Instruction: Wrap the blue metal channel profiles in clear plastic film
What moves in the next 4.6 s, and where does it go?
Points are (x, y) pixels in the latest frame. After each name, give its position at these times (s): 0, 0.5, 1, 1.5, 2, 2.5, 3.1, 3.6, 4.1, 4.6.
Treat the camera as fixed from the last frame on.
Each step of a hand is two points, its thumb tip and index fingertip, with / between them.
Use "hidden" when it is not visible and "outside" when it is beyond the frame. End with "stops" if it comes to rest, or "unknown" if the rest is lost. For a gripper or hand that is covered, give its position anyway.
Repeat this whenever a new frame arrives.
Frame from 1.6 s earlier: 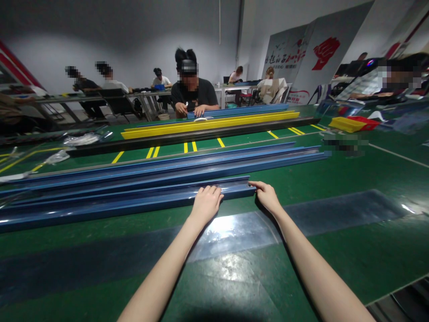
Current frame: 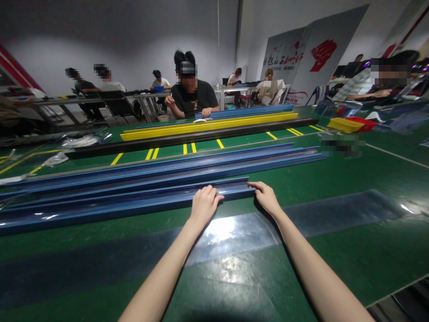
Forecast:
right hand: (258, 191)/(246, 185) (259, 191)/(247, 188) (258, 191)/(246, 185) (258, 194)/(245, 184) (258, 193)/(246, 186) (257, 193)/(245, 185) (258, 191)/(246, 185) (234, 195)/(235, 193) (236, 193)/(236, 193) (246, 189)/(245, 191)

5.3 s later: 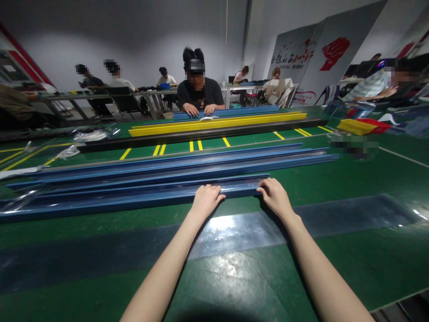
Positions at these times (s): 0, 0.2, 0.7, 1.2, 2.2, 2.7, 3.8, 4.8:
blue metal channel with clear film: (133, 199) (133, 198) (133, 198) (134, 198) (134, 197) (134, 197) (130, 198) (146, 197)
left hand: (225, 196)/(219, 195) (225, 196)/(218, 195) (224, 196)/(219, 193) (224, 195)/(217, 195) (224, 196)/(218, 194) (224, 196)/(218, 194) (210, 198)/(208, 194) (217, 197)/(213, 195)
right hand: (259, 188)/(259, 189) (258, 188)/(259, 190) (258, 188)/(258, 190) (258, 188)/(258, 190) (235, 192)/(245, 189) (235, 192)/(246, 186) (226, 192)/(229, 193) (254, 187)/(255, 189)

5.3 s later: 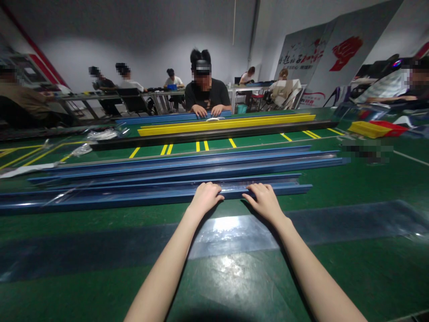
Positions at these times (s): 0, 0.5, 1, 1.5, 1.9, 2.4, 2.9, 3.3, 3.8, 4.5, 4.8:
blue metal channel with clear film: (154, 195) (155, 195) (156, 195) (155, 195) (155, 195) (156, 195) (155, 195) (167, 194) stops
right hand: (244, 194)/(247, 192) (243, 194)/(247, 193) (243, 193)/(248, 192) (244, 193)/(247, 193) (244, 193)/(247, 193) (233, 192)/(235, 193) (240, 191)/(241, 194) (258, 189)/(258, 192) (246, 192)/(249, 191) stops

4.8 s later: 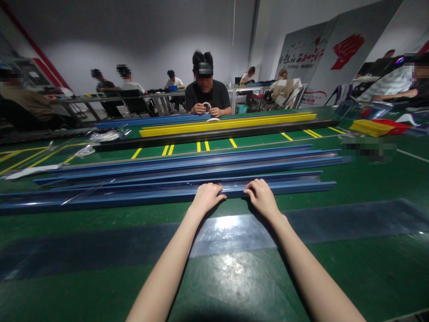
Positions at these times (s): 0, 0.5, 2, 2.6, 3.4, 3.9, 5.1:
blue metal channel with clear film: (170, 194) (169, 194) (170, 194) (175, 195) (192, 194) stops
right hand: (246, 189)/(247, 192) (246, 190)/(246, 192) (235, 192)/(238, 192) (240, 192)/(242, 195) (260, 189)/(259, 190) (259, 189)/(260, 190) (242, 193)/(244, 189)

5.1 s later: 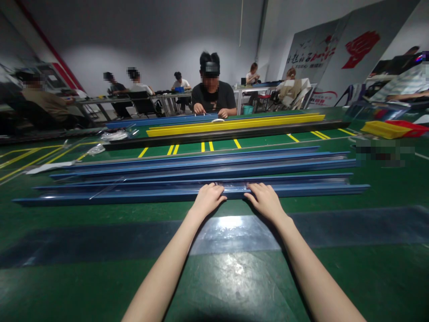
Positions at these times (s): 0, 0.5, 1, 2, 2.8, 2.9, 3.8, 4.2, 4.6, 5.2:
left hand: (226, 198)/(223, 194) (227, 198)/(222, 195) (227, 197)/(222, 191) (227, 198)/(221, 191) (223, 198)/(219, 193) (221, 198)/(217, 192) (214, 198)/(209, 193) stops

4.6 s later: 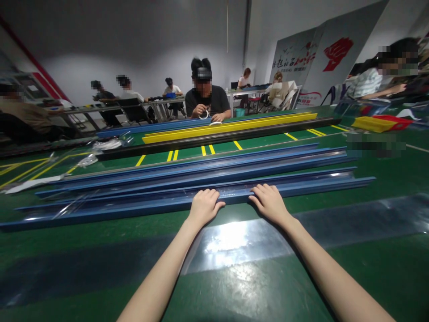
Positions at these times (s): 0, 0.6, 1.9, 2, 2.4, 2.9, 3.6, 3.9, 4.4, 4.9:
blue metal channel with clear film: (199, 199) (200, 198) (204, 198) (203, 200) (204, 201) (214, 200) stops
right hand: (249, 196)/(251, 195) (250, 196)/(252, 195) (235, 198)/(239, 197) (235, 199)/(239, 198) (240, 200)/(245, 199) (256, 197)/(260, 197) (245, 201)/(243, 195) stops

